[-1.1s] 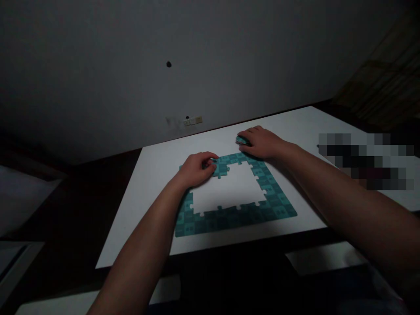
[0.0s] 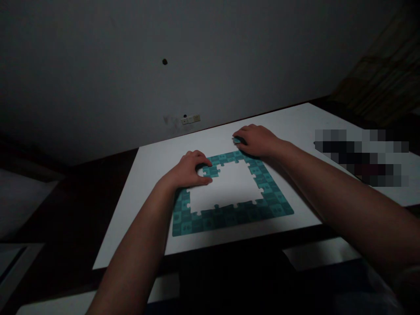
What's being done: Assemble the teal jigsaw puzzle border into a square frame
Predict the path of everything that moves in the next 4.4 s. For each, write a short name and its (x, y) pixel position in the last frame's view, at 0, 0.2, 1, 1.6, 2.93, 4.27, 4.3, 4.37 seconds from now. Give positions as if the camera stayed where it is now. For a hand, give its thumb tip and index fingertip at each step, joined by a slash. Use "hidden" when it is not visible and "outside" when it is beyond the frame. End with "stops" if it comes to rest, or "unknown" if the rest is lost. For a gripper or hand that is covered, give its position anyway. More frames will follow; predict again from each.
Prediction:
teal jigsaw piece: (211, 172) (209, 172) (209, 171) (211, 172) (227, 185) (217, 194) stops
left hand: (208, 181)/(212, 168) (207, 181)/(210, 169) (208, 182)/(207, 167) (209, 181)/(208, 168) (224, 196)/(228, 181) unknown

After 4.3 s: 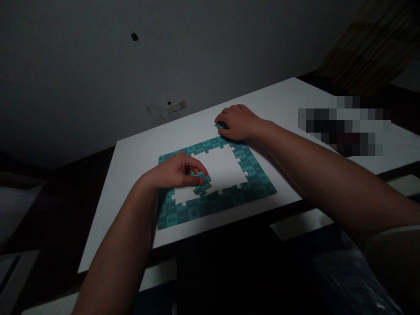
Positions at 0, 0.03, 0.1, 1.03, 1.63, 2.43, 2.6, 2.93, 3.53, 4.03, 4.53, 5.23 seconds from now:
teal jigsaw piece: (202, 183) (201, 184) (200, 187) (214, 176) (234, 174) (235, 179) (236, 179) (235, 179) (237, 182) (235, 181) (234, 176) (234, 176)
teal jigsaw piece: hidden hidden hidden hidden hidden hidden hidden hidden hidden (221, 116) (217, 130) (211, 138)
teal jigsaw piece: hidden hidden hidden hidden hidden hidden hidden hidden hidden (222, 120) (217, 141) (212, 142)
right hand: (215, 132)/(210, 124) (215, 132)/(210, 124) (215, 132)/(210, 124) (216, 132)/(211, 126) (219, 130)/(213, 124) (216, 132)/(212, 121) (215, 132)/(212, 121) (216, 131)/(213, 122) (215, 131)/(211, 120) (212, 123)/(211, 114) (214, 138)/(208, 130) (215, 151)/(207, 139)

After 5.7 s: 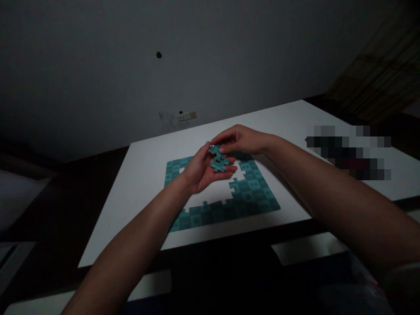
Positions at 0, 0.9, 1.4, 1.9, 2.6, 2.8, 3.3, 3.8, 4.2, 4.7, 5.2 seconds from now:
teal jigsaw piece: (217, 152) (216, 146) (224, 156) (225, 153) (224, 153) (224, 154) (224, 152) (222, 151) (222, 153) (224, 156) (226, 148)
teal jigsaw piece: (219, 164) (210, 161) (213, 162) (213, 160) (211, 160) (211, 160) (211, 161) (210, 162) (210, 162) (211, 162) (202, 151)
left hand: (210, 141)/(229, 149) (218, 147)/(214, 150) (221, 152)/(219, 154) (221, 153)/(218, 155) (221, 151)/(217, 153) (220, 151)/(216, 153) (220, 151)/(216, 153) (221, 150)/(215, 153) (211, 136)/(213, 151) (214, 148)/(214, 152) (209, 151)/(201, 143)
right hand: (217, 156)/(210, 147) (215, 149)/(216, 140) (213, 149)/(217, 145) (210, 138)/(217, 145) (212, 145)/(217, 146) (212, 144)/(218, 147) (212, 144)/(218, 146) (215, 150)/(216, 147) (215, 149)/(217, 148) (216, 150)/(216, 147) (217, 144)/(217, 142)

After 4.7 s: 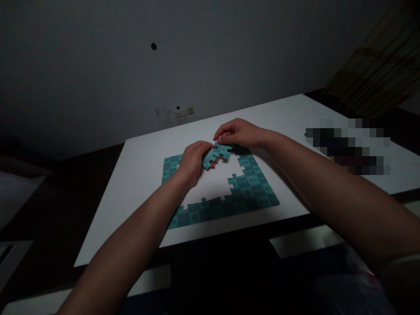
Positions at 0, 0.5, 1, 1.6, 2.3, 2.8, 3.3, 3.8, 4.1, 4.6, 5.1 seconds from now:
teal jigsaw piece: (222, 151) (224, 144) (219, 150) (220, 144) (202, 162) (200, 165) (200, 168) stops
teal jigsaw piece: (209, 158) (200, 147) (200, 145) (201, 146) (178, 142) (181, 145) (183, 145) (184, 145) (184, 145) (184, 145) (165, 141)
left hand: (212, 144)/(212, 148) (207, 147)/(199, 139) (211, 142)/(201, 136) (209, 143)/(200, 136) (177, 132)/(174, 137) (179, 136)/(179, 139) (182, 139)/(184, 141) (184, 139)/(184, 141) (184, 139)/(184, 141) (183, 138)/(183, 140) (161, 130)/(161, 136)
right hand: (214, 146)/(214, 143) (215, 139)/(215, 138) (219, 147)/(215, 145) (218, 147)/(214, 141) (204, 161)/(205, 159) (205, 173)/(201, 165) stops

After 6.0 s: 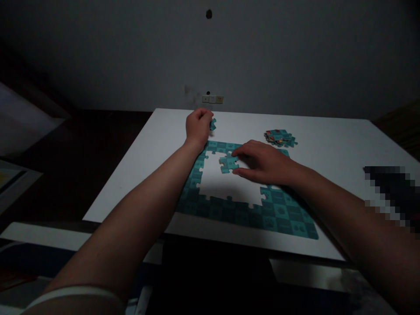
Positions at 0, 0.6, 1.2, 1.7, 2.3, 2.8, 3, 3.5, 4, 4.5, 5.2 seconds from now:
teal jigsaw piece: (229, 164) (230, 189) (230, 188) (241, 176) (239, 155) hidden hidden hidden hidden hidden hidden
teal jigsaw piece: (212, 124) (212, 123) (213, 124) (213, 124) (223, 128) (231, 130) (235, 136) (239, 139) (240, 140) (241, 140) (233, 160)
left hand: (213, 113)/(210, 117) (218, 109)/(209, 116) (219, 109)/(211, 117) (218, 111)/(211, 118) (224, 121)/(223, 116) (239, 125)/(229, 118) (245, 133)/(235, 121) (244, 130)/(239, 128) (243, 133)/(238, 126) (242, 135)/(238, 128) (229, 133)/(230, 136)
right hand: (234, 171)/(230, 161) (236, 193)/(244, 188) (235, 191)/(254, 188) (245, 178)/(259, 183) (245, 151)/(251, 161) (260, 140)/(258, 142) (252, 142)/(246, 138) (244, 147)/(239, 138) (245, 146)/(240, 139) (244, 146)/(241, 140) (240, 158)/(237, 162)

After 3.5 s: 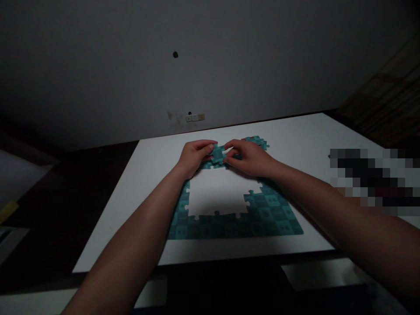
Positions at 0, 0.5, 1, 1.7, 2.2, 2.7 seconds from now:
teal jigsaw piece: (218, 154) (219, 154) (219, 154) (217, 174) stops
left hand: (218, 146)/(215, 145) (218, 149)/(214, 143) (218, 151)/(214, 145) (209, 150)/(211, 152) stops
right hand: (224, 160)/(219, 153) (225, 159)/(219, 153) (224, 159)/(220, 154) (221, 172)/(221, 175) stops

